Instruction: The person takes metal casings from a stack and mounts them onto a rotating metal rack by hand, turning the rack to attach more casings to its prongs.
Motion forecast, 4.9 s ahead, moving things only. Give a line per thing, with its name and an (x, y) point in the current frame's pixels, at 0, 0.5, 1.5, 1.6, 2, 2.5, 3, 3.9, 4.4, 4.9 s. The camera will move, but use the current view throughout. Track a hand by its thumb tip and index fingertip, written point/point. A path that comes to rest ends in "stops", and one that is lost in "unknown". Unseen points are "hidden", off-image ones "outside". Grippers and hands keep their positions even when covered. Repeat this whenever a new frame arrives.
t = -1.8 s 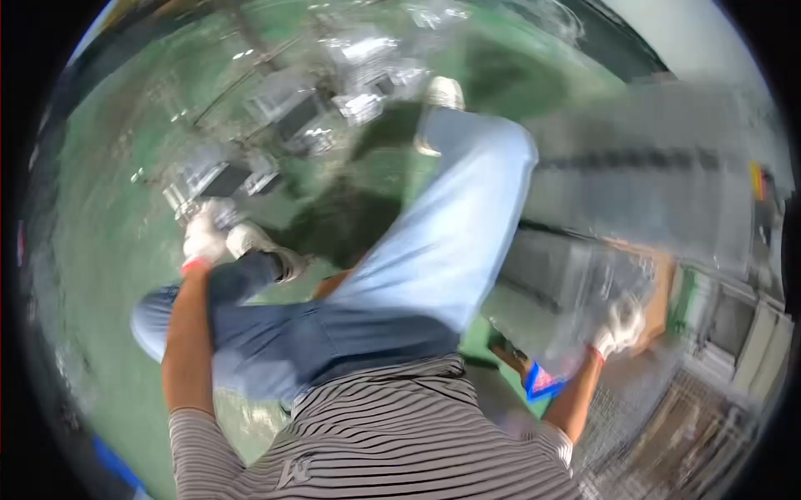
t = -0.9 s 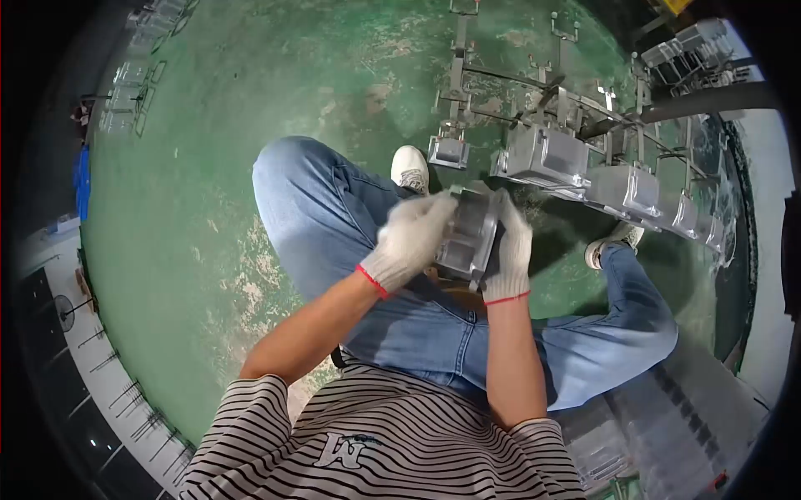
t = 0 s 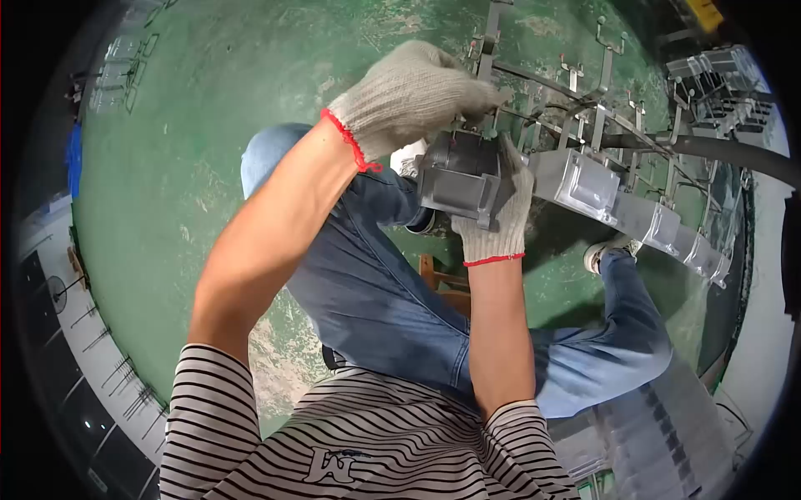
metal rack with prongs and central pole: (598, 129) (598, 129) (616, 130) (617, 121) (620, 111) (623, 117) (604, 125) stops
large silver metal casing: (459, 177) (459, 151) (732, 223) stops
small silver metal casing: hidden hidden hidden hidden hidden hidden (596, 481) (641, 394) (599, 268) (606, 254)
left hand: (488, 101)/(473, 104) (490, 101)/(469, 113) (513, 293)/(519, 220) (518, 351)/(543, 284) (526, 327)/(522, 289) (535, 332)/(533, 307) (547, 362)/(568, 342) (635, 390)/(636, 362) (633, 235)/(616, 238) (634, 241)/(622, 231)
right hand: (508, 141)/(480, 124) (507, 130)/(471, 107) unknown

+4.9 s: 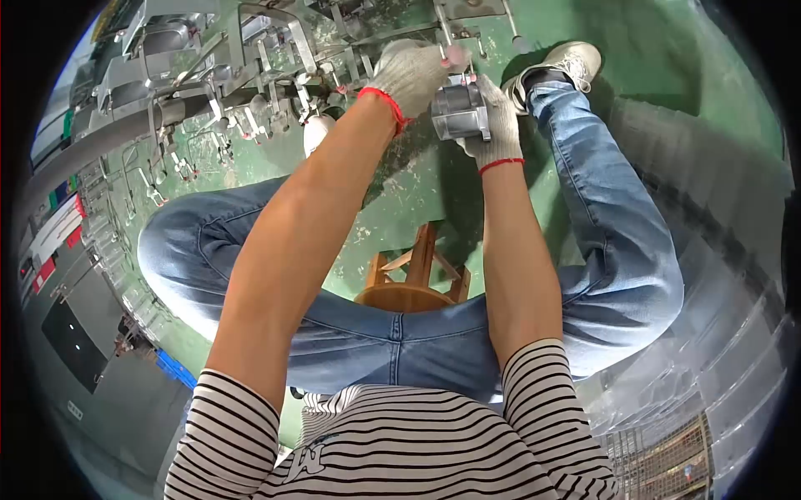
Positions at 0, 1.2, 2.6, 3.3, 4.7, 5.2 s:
small silver metal casing: (459, 112) (455, 90) stops
large silver metal casing: hidden hidden (473, 132) (497, 104) hidden (471, 54)
small silver metal casing: hidden hidden hidden hidden (654, 482) (334, 491)
left hand: (461, 60)/(445, 67) (422, 84)/(430, 77) (434, 119)/(444, 113) (474, 1)/(475, 8) (534, 111)/(532, 42) (396, 314)/(437, 286)
right hand: (482, 76)/(462, 76) (572, 167)/(576, 158) (529, 57)/(471, 53) (526, 36)/(498, 34) (648, 457)/(651, 458) (415, 409)/(426, 397)

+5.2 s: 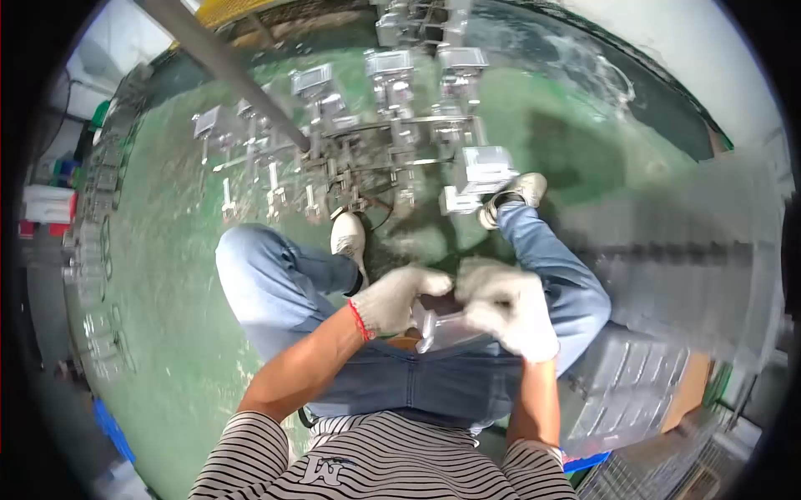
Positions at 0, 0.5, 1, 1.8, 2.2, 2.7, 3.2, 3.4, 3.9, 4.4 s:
small silver metal casing: (444, 322) (408, 230) (409, 222) (411, 211) (410, 199) (407, 202) stops
large silver metal casing: hidden hidden hidden hidden hidden (678, 367) (699, 393) (647, 407) (418, 230) (404, 204)
left hand: (445, 281)/(461, 280) (393, 189)/(396, 204) (400, 192)/(408, 190) (412, 189)/(403, 192) (416, 203)/(403, 181) (413, 212)/(413, 181) (439, 257)/(438, 212) (528, 344)/(528, 276) (396, 193)/(394, 202) (409, 142)/(408, 157)
right hand: (467, 319)/(473, 305) (425, 202)/(407, 207) (420, 193)/(408, 196) (422, 192)/(406, 186) (428, 202)/(420, 209) (676, 366)/(684, 368) (686, 396)/(690, 394) (618, 377)/(627, 371) (444, 202)/(425, 199) (429, 170)/(410, 173)

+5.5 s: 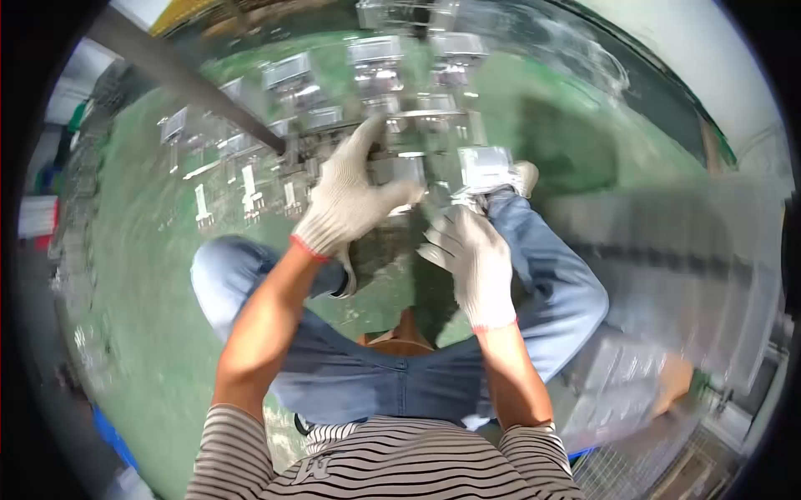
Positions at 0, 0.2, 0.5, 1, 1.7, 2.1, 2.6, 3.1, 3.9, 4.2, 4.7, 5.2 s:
small silver metal casing: hidden hidden (652, 409) (676, 428) (350, 252) (344, 226) (341, 225) (337, 215) stops
clear plastic compartment tray: (619, 387) (619, 387) (619, 387) (619, 387) (619, 387) (619, 387) (619, 387) (619, 387) (619, 387) (616, 392) (613, 390) outside
left hand: (402, 183)/(379, 117) (404, 198)/(405, 145) (411, 203)/(413, 151) (406, 201)/(395, 145) (340, 235)/(346, 241) (331, 195)/(338, 187) (337, 195)/(339, 189) (342, 191)/(340, 194) (329, 194)/(329, 196) (312, 181)/(325, 184) (356, 240)/(340, 227) (383, 246)/(384, 230)
right hand: (466, 215)/(449, 209) (624, 346)/(638, 334) (645, 419)/(652, 417) (659, 438)/(664, 434) (358, 218)/(337, 233) (356, 192)/(339, 197) (352, 194)/(340, 196) (351, 191)/(334, 189) (380, 265)/(388, 247) (657, 373)/(669, 371) (653, 406)/(652, 407) outside

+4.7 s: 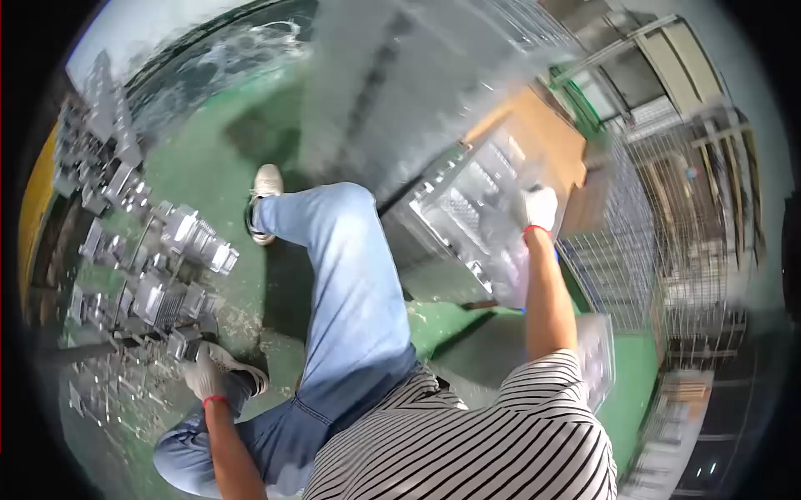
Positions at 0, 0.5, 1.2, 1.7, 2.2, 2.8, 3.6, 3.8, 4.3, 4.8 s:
clear plastic compartment tray: (488, 212) (590, 382) (577, 386) (583, 390) (574, 389) (579, 386) (586, 386) stops
left hand: (201, 346)/(192, 349) (217, 331)/(213, 321) (222, 326)/(228, 330) (231, 332)/(230, 331) (225, 337)/(220, 322) (231, 349)/(229, 331) (232, 341)/(229, 342) (233, 338)/(232, 345) (236, 343)/(236, 348) (239, 337)/(244, 340)
right hand: (519, 183)/(525, 184) (615, 382)/(615, 382) (600, 350)/(610, 357) (592, 371)/(595, 385) (600, 408)/(597, 415) (603, 392)/(601, 411) (627, 344)/(634, 355) (614, 319)/(627, 323) (661, 358)/(670, 367) (641, 362)/(650, 372)

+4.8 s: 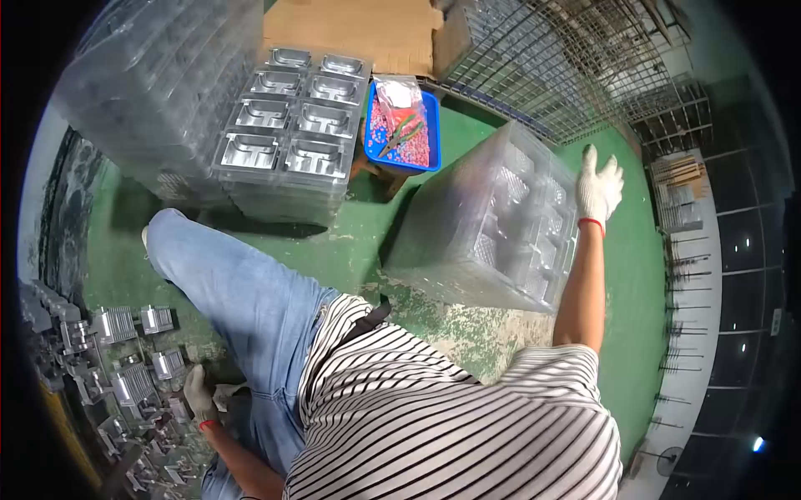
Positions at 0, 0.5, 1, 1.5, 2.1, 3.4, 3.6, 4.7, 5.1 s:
large silver metal casing: (314, 157) (314, 157) (314, 157) (288, 126) (185, 408) (165, 420) (162, 419) (143, 429) (146, 449)
large silver metal casing: (248, 151) (248, 151) (248, 151) (248, 151) hidden hidden hidden (249, 148) (161, 329)
left hand: (198, 367)/(206, 366) (204, 368)/(211, 373) (203, 369)/(208, 372) (190, 374)/(194, 369) (187, 430)/(189, 421) (134, 434)/(143, 435) (135, 435)/(144, 435) (151, 436)/(129, 437) (176, 383)/(154, 375)
right hand: (580, 152)/(606, 159) (559, 129)/(588, 133) (427, 99)/(441, 91) (292, 120)/(288, 111) (158, 391)/(167, 399) (143, 412)/(155, 426) (145, 412)/(150, 425) (243, 136)/(249, 130) (150, 312)/(151, 307)

